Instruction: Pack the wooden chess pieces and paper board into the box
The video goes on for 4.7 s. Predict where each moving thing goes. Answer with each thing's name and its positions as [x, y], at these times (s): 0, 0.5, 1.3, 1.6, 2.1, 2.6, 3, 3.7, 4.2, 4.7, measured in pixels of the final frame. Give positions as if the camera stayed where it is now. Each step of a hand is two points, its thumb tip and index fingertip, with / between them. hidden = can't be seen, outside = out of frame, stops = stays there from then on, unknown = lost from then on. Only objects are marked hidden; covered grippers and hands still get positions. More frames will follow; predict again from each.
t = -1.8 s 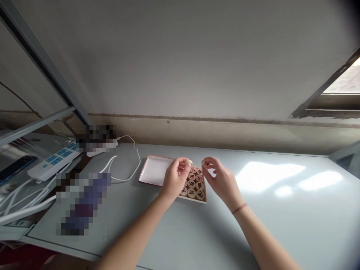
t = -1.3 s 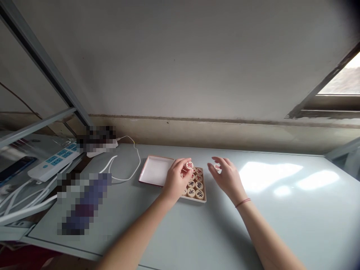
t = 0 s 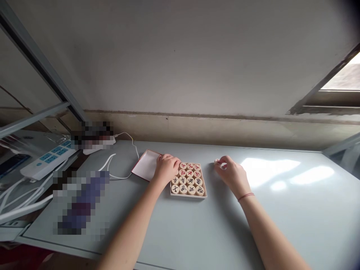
round wooden chess piece: [217, 165] [218, 166] [213, 153] stops
round wooden chess piece: [217, 162] [218, 163] [213, 150] stops
round wooden chess piece: hidden hidden hidden hidden hidden hidden [194, 163] [213, 163] [216, 162] [220, 156]
round wooden chess piece: hidden hidden hidden hidden hidden hidden [191, 162] [191, 161] [217, 158] [220, 153]
left hand: [178, 161]/[180, 165] [177, 162]/[180, 165] [178, 159]/[180, 162] [177, 159]/[180, 162] [179, 160]/[178, 163] [183, 162]/[180, 167] [190, 162]/[189, 163] [191, 166]/[192, 157] [190, 167]/[194, 157] [188, 167]/[194, 164]
right hand: [218, 163]/[220, 165] [220, 167]/[218, 165] [214, 155]/[212, 152] [212, 154]/[210, 151] [209, 155]/[210, 152] [200, 162]/[201, 161] [194, 168]/[193, 161] [204, 161]/[203, 159] [215, 160]/[215, 159] [218, 158]/[218, 158]

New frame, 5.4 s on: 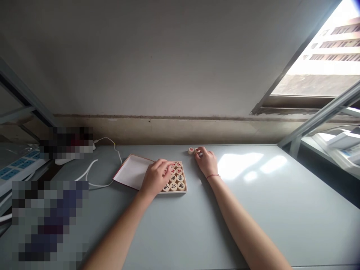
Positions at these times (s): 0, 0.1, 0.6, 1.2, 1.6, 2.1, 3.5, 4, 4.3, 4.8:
round wooden chess piece: hidden hidden hidden [181, 161] [209, 150] [205, 153] stops
round wooden chess piece: hidden hidden hidden [177, 161] [169, 156] [176, 162] [203, 150] stops
left hand: [169, 167]/[174, 165] [168, 166]/[173, 165] [172, 163]/[169, 169] [175, 162]/[174, 161] [170, 158]/[169, 154] [177, 164]/[177, 156] [174, 164]/[177, 159] [170, 164]/[172, 162] [176, 163]/[174, 168] [180, 161]/[179, 161]
right hand: [198, 154]/[197, 152] [198, 154]/[197, 150] [183, 163]/[183, 161] [179, 167]/[177, 161] [206, 153]/[205, 152] [187, 160]/[187, 156] [204, 154]/[203, 152] [204, 153]/[203, 150] [186, 162]/[183, 160] [182, 166]/[180, 159]

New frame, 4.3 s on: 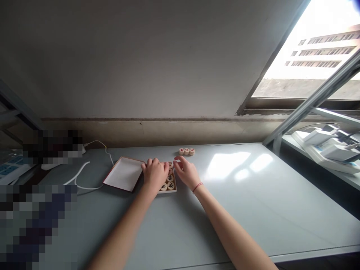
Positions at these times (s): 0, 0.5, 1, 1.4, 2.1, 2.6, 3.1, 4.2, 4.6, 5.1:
round wooden chess piece: hidden [171, 160] [199, 153] [199, 154] [199, 155] [197, 155] stops
round wooden chess piece: hidden [167, 160] [162, 159] [167, 161] [199, 152] stops
round wooden chess piece: hidden hidden hidden hidden hidden hidden hidden [168, 163] [180, 160] [182, 161]
round wooden chess piece: hidden hidden hidden hidden hidden hidden hidden [157, 162] [157, 165] [183, 157]
left hand: [166, 163]/[164, 169] [169, 161]/[169, 162] [163, 162]/[164, 157] [168, 165]/[168, 158] [170, 168]/[173, 159] [166, 165]/[170, 161] [148, 167]/[153, 170] [159, 164]/[158, 161] [160, 170]/[160, 161] [161, 170]/[164, 162]
right hand: [175, 162]/[173, 161] [171, 166]/[169, 160] [199, 153]/[200, 154] [182, 158]/[183, 154] [199, 152]/[199, 152] [198, 154]/[199, 151] [171, 163]/[171, 169] [170, 165]/[169, 161] [176, 163]/[177, 159] [183, 159]/[183, 159]

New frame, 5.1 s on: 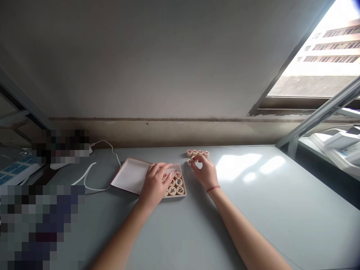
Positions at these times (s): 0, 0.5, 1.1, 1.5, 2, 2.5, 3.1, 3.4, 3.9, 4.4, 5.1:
round wooden chess piece: hidden hidden hidden hidden [190, 159] [196, 161] stops
round wooden chess piece: hidden hidden hidden hidden [168, 166] [169, 169] [197, 159] stops
left hand: [170, 173]/[173, 165] [168, 172]/[171, 168] [160, 171]/[164, 170] [165, 175]/[164, 177] [169, 168]/[167, 167] [171, 173]/[171, 165] [172, 175]/[172, 163] [170, 174]/[172, 164] [167, 172]/[169, 168] [171, 174]/[169, 178] [174, 169]/[175, 166]
right hand: [192, 161]/[192, 161] [192, 162]/[190, 161] [189, 160]/[189, 156] [179, 166]/[178, 168] [188, 162]/[187, 158] [191, 161]/[191, 162] [194, 160]/[195, 158] [198, 162]/[197, 160] [197, 159]/[197, 158] [179, 169]/[179, 176] [178, 172]/[175, 166]

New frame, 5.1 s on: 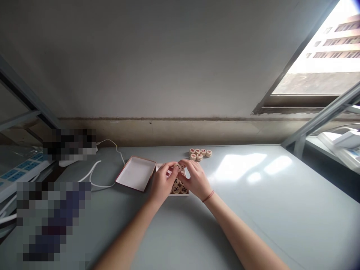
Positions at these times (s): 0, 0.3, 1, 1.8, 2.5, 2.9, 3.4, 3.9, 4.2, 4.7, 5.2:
round wooden chess piece: [180, 166] [207, 157] stops
round wooden chess piece: [176, 166] [172, 163] [173, 165] [193, 156] [204, 156] stops
round wooden chess piece: hidden hidden hidden hidden hidden hidden hidden [181, 165] [207, 158] [209, 159] [211, 160]
round wooden chess piece: hidden hidden hidden hidden hidden hidden hidden [175, 165] [169, 162] [175, 166] [214, 158]
left hand: [177, 167]/[178, 165] [172, 165]/[172, 160] [176, 169]/[174, 161] [181, 173]/[179, 159] [175, 172]/[178, 163] [175, 171]/[176, 171] [182, 172]/[180, 175] [177, 165]/[177, 165] [171, 164]/[168, 160] [176, 170]/[175, 162] [178, 173]/[180, 163]
right hand: [180, 170]/[178, 164] [205, 158]/[205, 156] [206, 161]/[203, 160] [193, 161]/[191, 156] [206, 161]/[204, 157] [197, 158]/[196, 160] [187, 162]/[186, 170] [182, 170]/[179, 164] [205, 158]/[206, 156] [194, 163]/[194, 161] [213, 159]/[212, 158]

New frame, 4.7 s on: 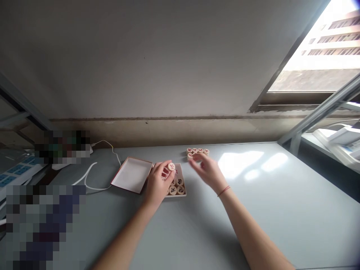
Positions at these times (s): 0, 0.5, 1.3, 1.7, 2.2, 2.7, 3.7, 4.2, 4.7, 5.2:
round wooden chess piece: [171, 167] [211, 158] [203, 156] [208, 156] stops
round wooden chess piece: hidden hidden [164, 183] [164, 183] [163, 183] [162, 183] [170, 169] [193, 163] stops
left hand: [173, 170]/[171, 162] [175, 174]/[177, 163] [158, 167]/[163, 168] [158, 178]/[157, 185] [161, 181]/[162, 183] [161, 183]/[161, 183] [171, 172]/[171, 164] [171, 175]/[173, 166] [167, 173]/[171, 170] [169, 180]/[168, 184]
right hand: [191, 163]/[191, 161] [210, 158]/[209, 157] [197, 158]/[197, 157] [179, 167]/[182, 176] [180, 167]/[181, 174] [181, 165]/[182, 173] [181, 168]/[181, 165] [193, 164]/[193, 162] [193, 165]/[193, 163] [181, 166]/[186, 178]

